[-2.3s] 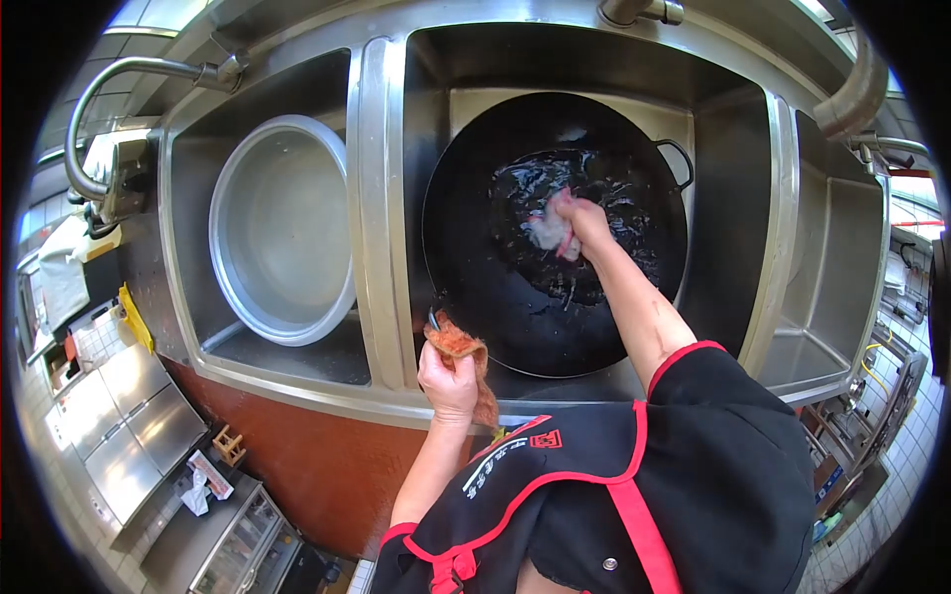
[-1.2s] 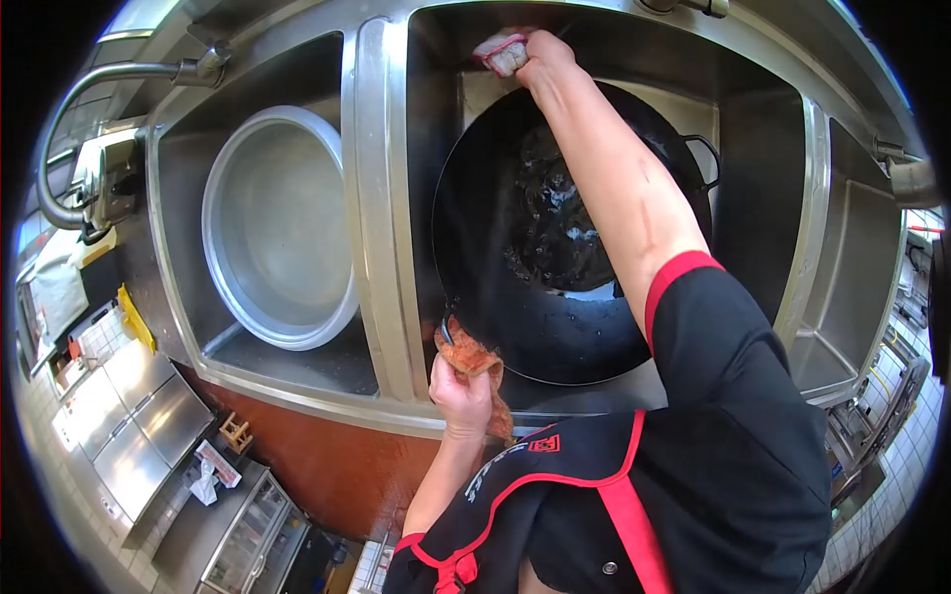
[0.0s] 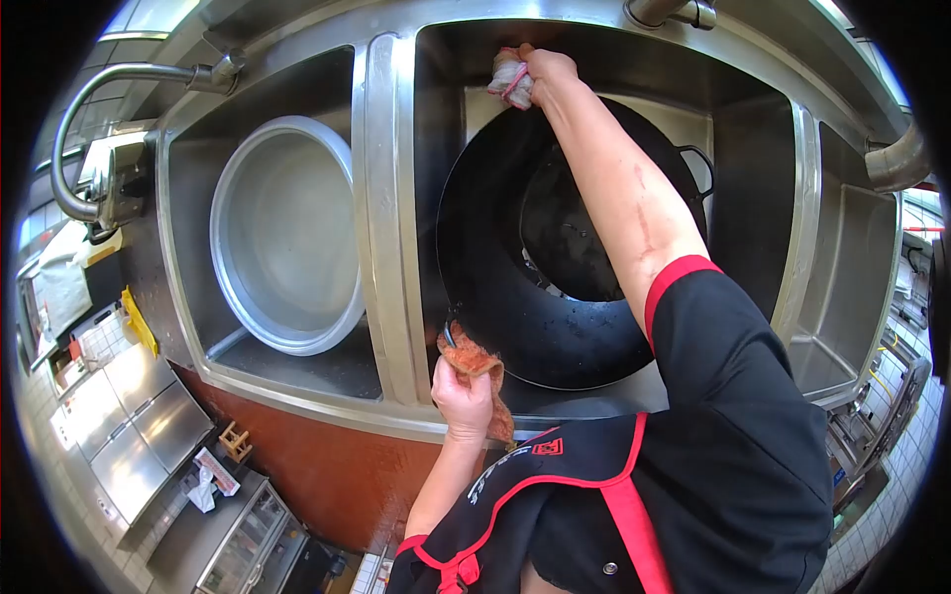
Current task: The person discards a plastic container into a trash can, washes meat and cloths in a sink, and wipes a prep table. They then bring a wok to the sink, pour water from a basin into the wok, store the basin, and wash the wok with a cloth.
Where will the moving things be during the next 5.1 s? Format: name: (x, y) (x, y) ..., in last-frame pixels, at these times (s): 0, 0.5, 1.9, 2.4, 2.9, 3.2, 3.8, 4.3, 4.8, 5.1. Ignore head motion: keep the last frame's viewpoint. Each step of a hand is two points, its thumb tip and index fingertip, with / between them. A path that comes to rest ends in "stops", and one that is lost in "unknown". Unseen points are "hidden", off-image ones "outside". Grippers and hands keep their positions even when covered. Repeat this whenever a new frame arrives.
large black wok: (572, 241) (571, 241) (568, 241) (570, 240) (578, 243) (577, 248) (580, 246) (578, 259) (571, 260) (569, 252)
white cloth with pink trim: (513, 80) (511, 80) (517, 77) (565, 137) (612, 208) (627, 238) (538, 139) (592, 325) (611, 277) (559, 224)
right hand: (516, 43)/(517, 49) (525, 43)/(517, 48) (517, 45)/(516, 47) (573, 104)/(559, 100) (605, 222)/(609, 212) (627, 270)/(628, 261) (558, 183)/(535, 171) (590, 362)/(569, 345) (610, 306)/(592, 286) (596, 211)/(596, 209)

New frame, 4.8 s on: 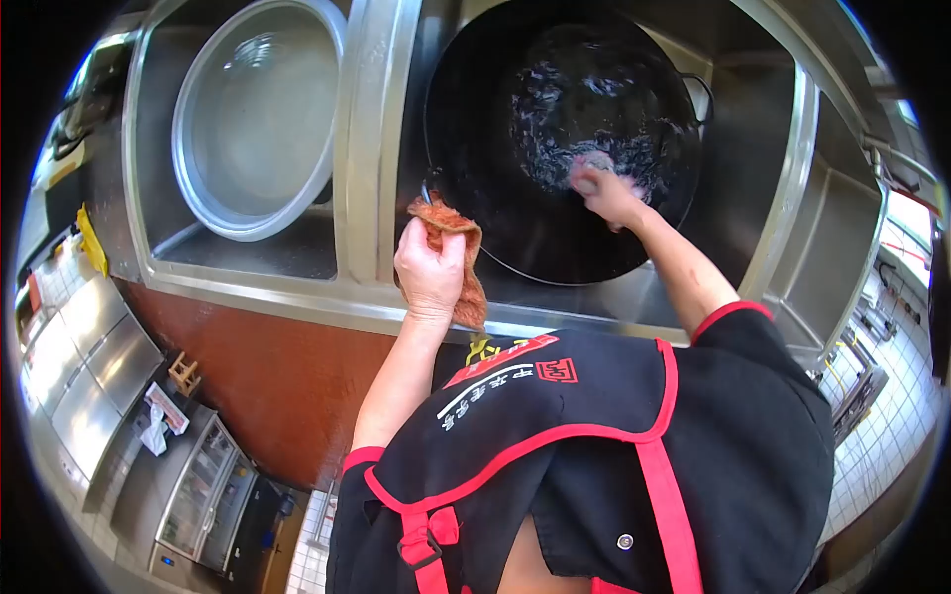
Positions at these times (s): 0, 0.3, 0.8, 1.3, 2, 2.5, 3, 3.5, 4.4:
white cloth with pink trim: (597, 175) (546, 120) (567, 114) (571, 114) (661, 253) (648, 246) (691, 219) (684, 218) (702, 278)
fuzzy orange cloth: (452, 242) (450, 235) (443, 237) (450, 240) (475, 275) (552, 254) (452, 256) (355, 311) (386, 307)
left hand: (458, 222)/(445, 221) (458, 221)/(441, 220) (456, 222)/(439, 218) (458, 222)/(440, 220) (485, 243)/(473, 224) (566, 210)/(538, 183) (432, 217)/(429, 206) (370, 297)/(355, 284) (618, 266)/(609, 271)
right hand: (594, 204)/(576, 183) (588, 113)/(587, 113) (569, 128)/(574, 118) (577, 149)/(591, 128) (719, 256)/(694, 232) (670, 221)/(658, 223) (684, 222)/(671, 218) (680, 240)/(672, 225) (693, 309)/(688, 294)

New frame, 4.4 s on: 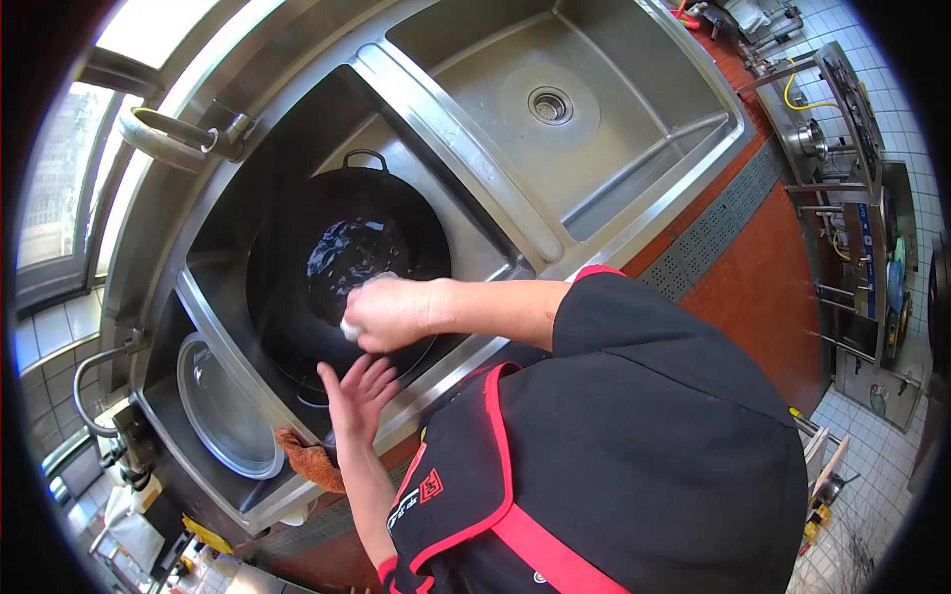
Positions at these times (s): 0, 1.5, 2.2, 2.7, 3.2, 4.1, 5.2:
white cloth with pink trim: (358, 318) (342, 282) (320, 312) (359, 292) (353, 321) (303, 456) (446, 384)
left hand: (327, 365)/(369, 354) (368, 294)/(372, 300) (344, 304)/(348, 308) (382, 287)/(376, 294) (345, 334)/(361, 331) (282, 478)/(281, 472) (320, 485)/(311, 486)
right hand: (371, 340)/(374, 330) (295, 256)/(309, 260) (260, 320)/(256, 323) (341, 260)/(341, 266) (348, 308)/(341, 303) (322, 437)/(310, 425) (449, 375)/(426, 361)

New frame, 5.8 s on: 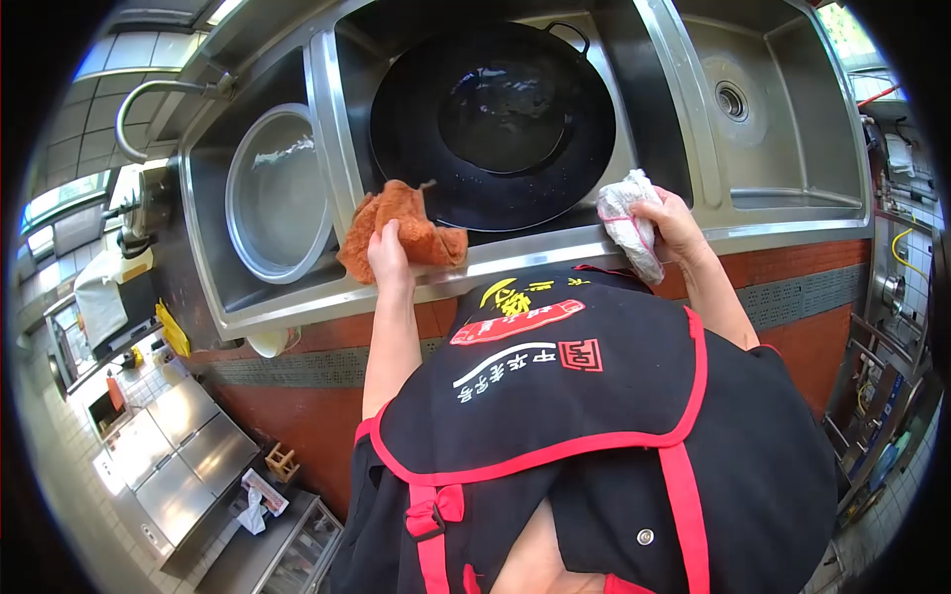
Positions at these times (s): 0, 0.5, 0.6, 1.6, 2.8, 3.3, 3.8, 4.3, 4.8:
large black wok: (492, 128) (496, 127) (495, 129) (388, 79) (421, 119) (430, 130) (423, 143) (415, 152) (422, 146)
white cloth with pink trim: (632, 220) (604, 204) (603, 202) (632, 182) (499, 137) (518, 139) (512, 174) (504, 175) (474, 200)
fuzzy orange cloth: (398, 235) (402, 220) (404, 218) (265, 22) (266, 74) (273, 93) (242, 182) stops
left hand: (393, 219)/(398, 211) (415, 197)/(407, 203) (419, 193)/(409, 200) outside (287, 17)/(266, 19) (292, 44)/(266, 39) (236, 143)/(220, 128) (241, 145)/(219, 130) (242, 149)/(219, 129)
right hand: (633, 205)/(626, 193) (607, 197)/(593, 190) (604, 197)/(592, 193) (641, 179)/(617, 167) (472, 146)/(469, 144) (492, 157)/(486, 154) (483, 181)/(468, 147) (472, 170)/(456, 144) (452, 172)/(451, 177)

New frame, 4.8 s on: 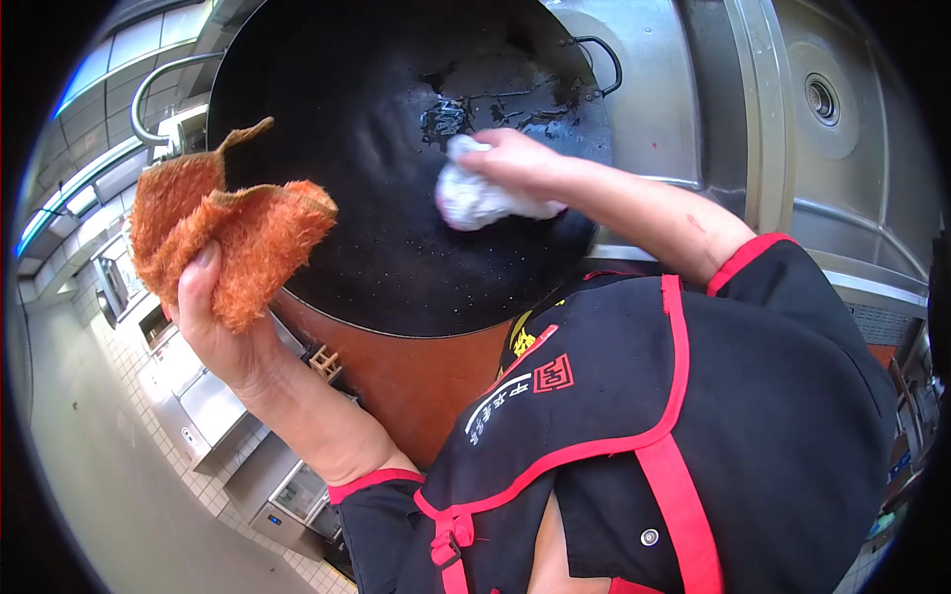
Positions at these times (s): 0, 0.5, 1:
large black wok: (409, 151) (407, 141) (424, 125)
white cloth with pink trim: (484, 189) (501, 96) (427, 75)
left hand: (198, 257)/(182, 215) (208, 274)/(183, 223) (202, 256)/(174, 203)
right hand: (458, 161)/(464, 158) (479, 116)/(451, 100) (449, 102)/(424, 85)

